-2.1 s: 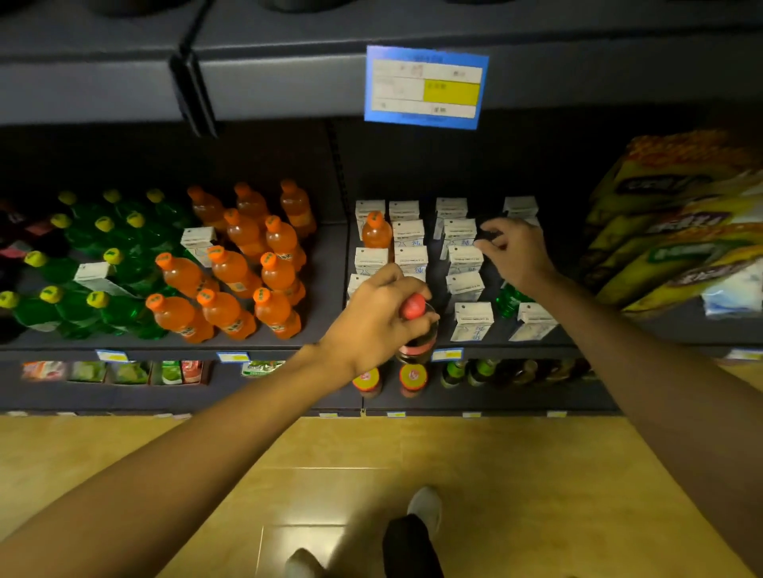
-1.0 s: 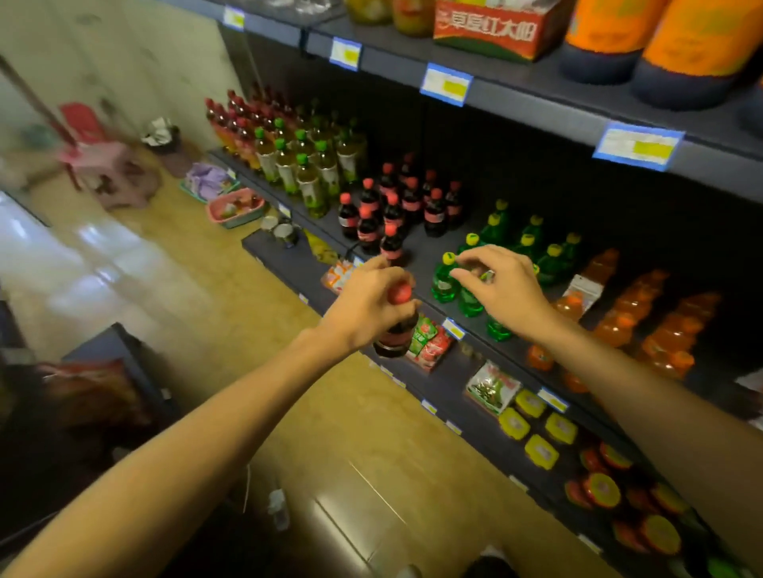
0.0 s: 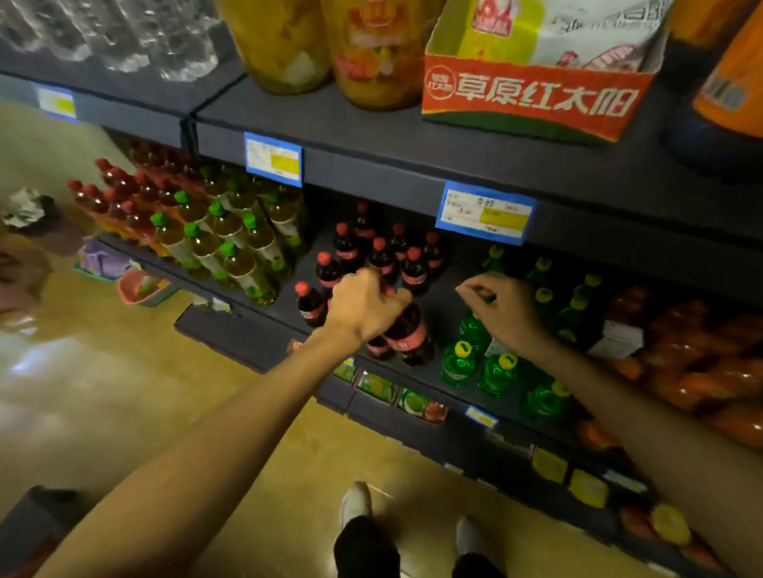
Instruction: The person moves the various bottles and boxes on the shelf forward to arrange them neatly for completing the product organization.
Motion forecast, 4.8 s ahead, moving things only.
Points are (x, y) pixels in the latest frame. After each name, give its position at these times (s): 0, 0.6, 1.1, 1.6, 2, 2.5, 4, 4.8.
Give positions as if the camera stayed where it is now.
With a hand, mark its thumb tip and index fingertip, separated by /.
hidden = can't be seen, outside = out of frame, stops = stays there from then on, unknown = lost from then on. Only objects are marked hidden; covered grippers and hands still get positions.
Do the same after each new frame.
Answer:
cola bottle with red cap: (407, 330) (411, 281) (399, 297) (398, 299) stops
small white milk carton: (510, 339) (510, 339) (510, 339) (510, 339) (510, 339) (510, 339) (501, 339) (564, 319)
left hand: (403, 289)/(381, 298) (427, 254)/(409, 251) (417, 281)/(403, 282) (411, 284)/(395, 289) (406, 278)/(397, 267) (487, 311)/(483, 303) (432, 362)/(432, 356) (490, 346)/(491, 340)
right hand: (460, 290)/(463, 295) (464, 311)/(465, 317) (450, 312)/(448, 316) (450, 324)/(449, 328) (461, 327)/(460, 331) (545, 376)/(542, 375) (515, 345)/(521, 330) (573, 322)/(591, 309)

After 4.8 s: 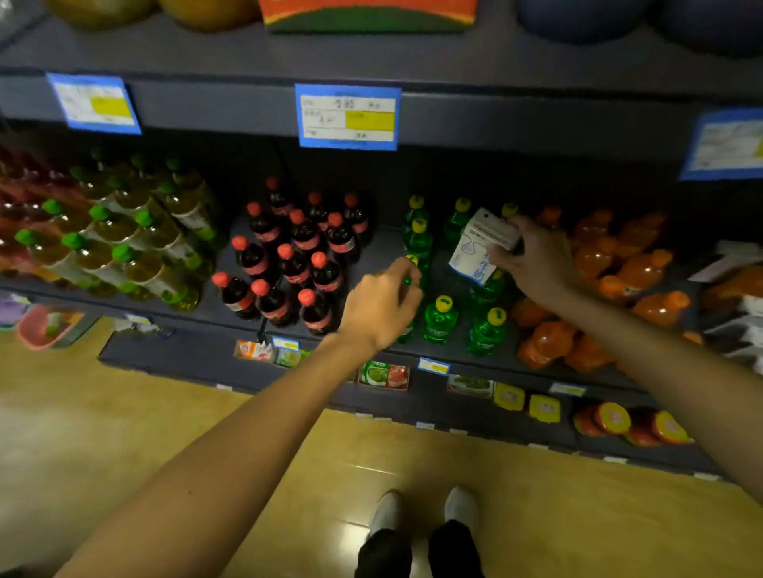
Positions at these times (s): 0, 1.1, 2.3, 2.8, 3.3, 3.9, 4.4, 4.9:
small white milk carton: (482, 245) outside outside outside outside outside outside outside
left hand: (415, 286)/(415, 281) outside outside outside outside outside outside outside
right hand: (489, 246)/(504, 231) outside outside outside outside outside outside outside

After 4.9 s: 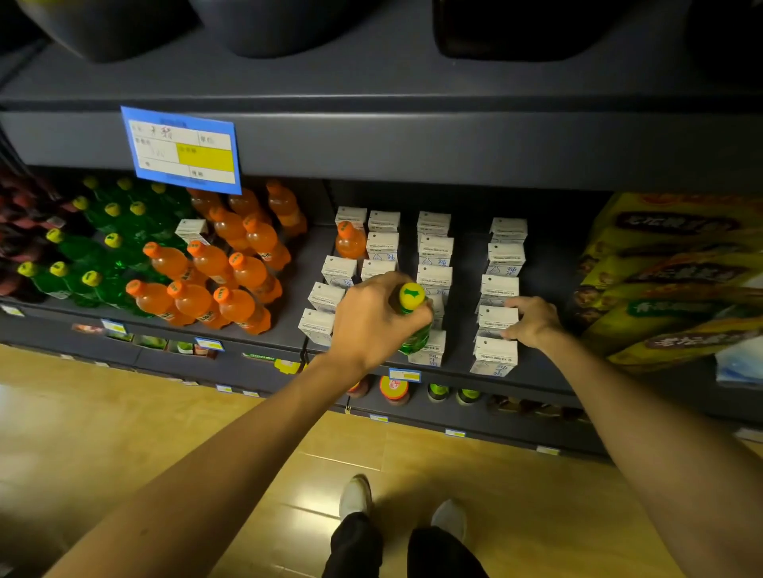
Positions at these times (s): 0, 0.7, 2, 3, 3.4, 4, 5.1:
green soda bottle with yellow cap: (414, 323) (361, 346) outside outside (65, 234) (106, 255) hidden
left hand: (428, 304)/(417, 293) (362, 324)/(351, 316) outside outside (45, 211)/(48, 214) (92, 241)/(92, 243) (61, 217)/(71, 215)
right hand: (500, 338)/(505, 304) (472, 291)/(480, 285) outside (23, 249)/(25, 245) (43, 259)/(43, 257) (75, 268)/(76, 266) (64, 274)/(61, 268)

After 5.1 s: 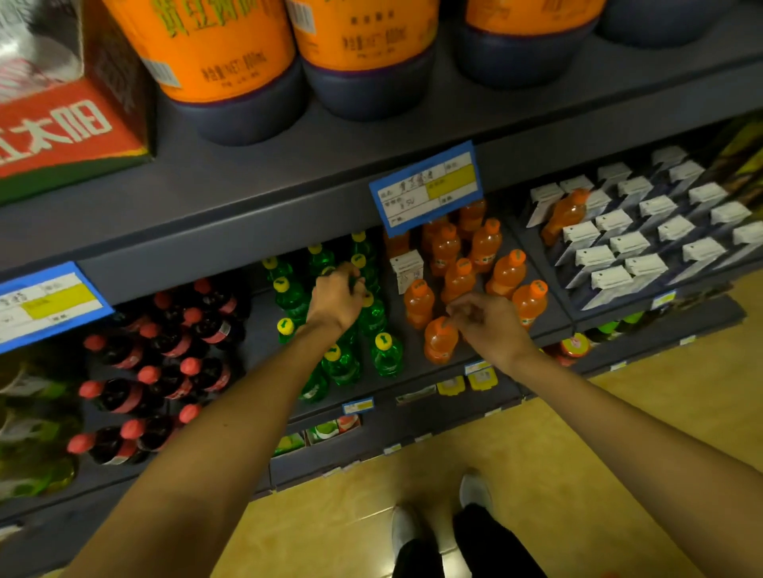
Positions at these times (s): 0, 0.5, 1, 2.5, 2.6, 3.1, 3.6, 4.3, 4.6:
small white milk carton: (408, 271) (413, 268) (407, 268) (503, 292) (526, 296) (572, 283) (575, 268) (561, 280) (570, 278)
orange soda bottle: (566, 217) (566, 217) (566, 217) (566, 217) (566, 217) (566, 217) (567, 210) (561, 211) (574, 201)
left hand: (359, 279)/(356, 277) (414, 266)/(412, 255) (413, 268)/(408, 255) (537, 291)/(515, 271) (560, 295)/(540, 274) (616, 275)/(593, 261) (615, 260)/(594, 247) (605, 271)/(579, 261) (616, 273)/(595, 260)
right hand: (454, 316)/(444, 313) (507, 274)/(500, 272) (516, 264)/(509, 263) (604, 295)/(596, 294) (611, 284)/(603, 284) (647, 227)/(637, 231) (590, 189)/(590, 177) (577, 203)/(578, 189) (592, 188)/(594, 178)

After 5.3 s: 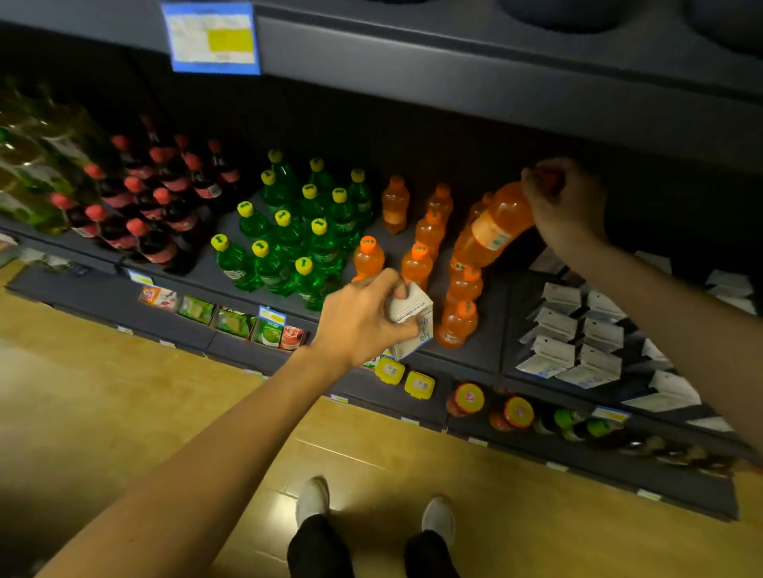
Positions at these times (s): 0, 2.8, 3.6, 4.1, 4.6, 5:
small white milk carton: (410, 322) (270, 291) (456, 327) (614, 335) (611, 265) (593, 256)
orange soda bottle: (501, 222) (389, 231) stops
left hand: (414, 327)/(398, 301) (270, 302)/(263, 276) (461, 337)/(454, 302) (619, 338)/(600, 309) (605, 255)/(610, 236) (590, 243)/(594, 235)
right hand: (525, 171)/(539, 168) (385, 203)/(392, 210) (548, 243)/(543, 252) (733, 306)/(714, 308) (732, 293)/(719, 299) (700, 296)/(689, 299)

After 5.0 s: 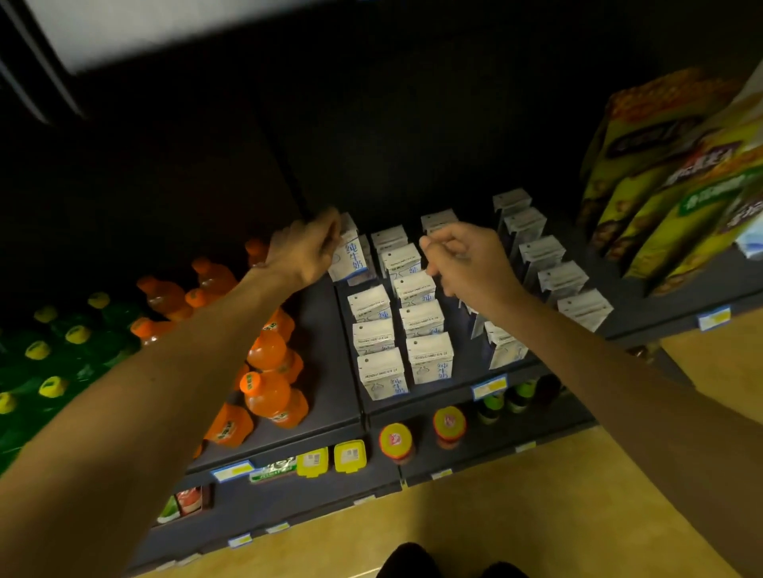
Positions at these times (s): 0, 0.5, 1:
small white milk carton: (348, 253) (364, 274) (366, 276)
left hand: (335, 242)/(334, 233) (357, 275)/(358, 268) (362, 278)/(363, 269)
right hand: (426, 242)/(421, 250) (436, 263)/(431, 268) (447, 270)/(442, 278)

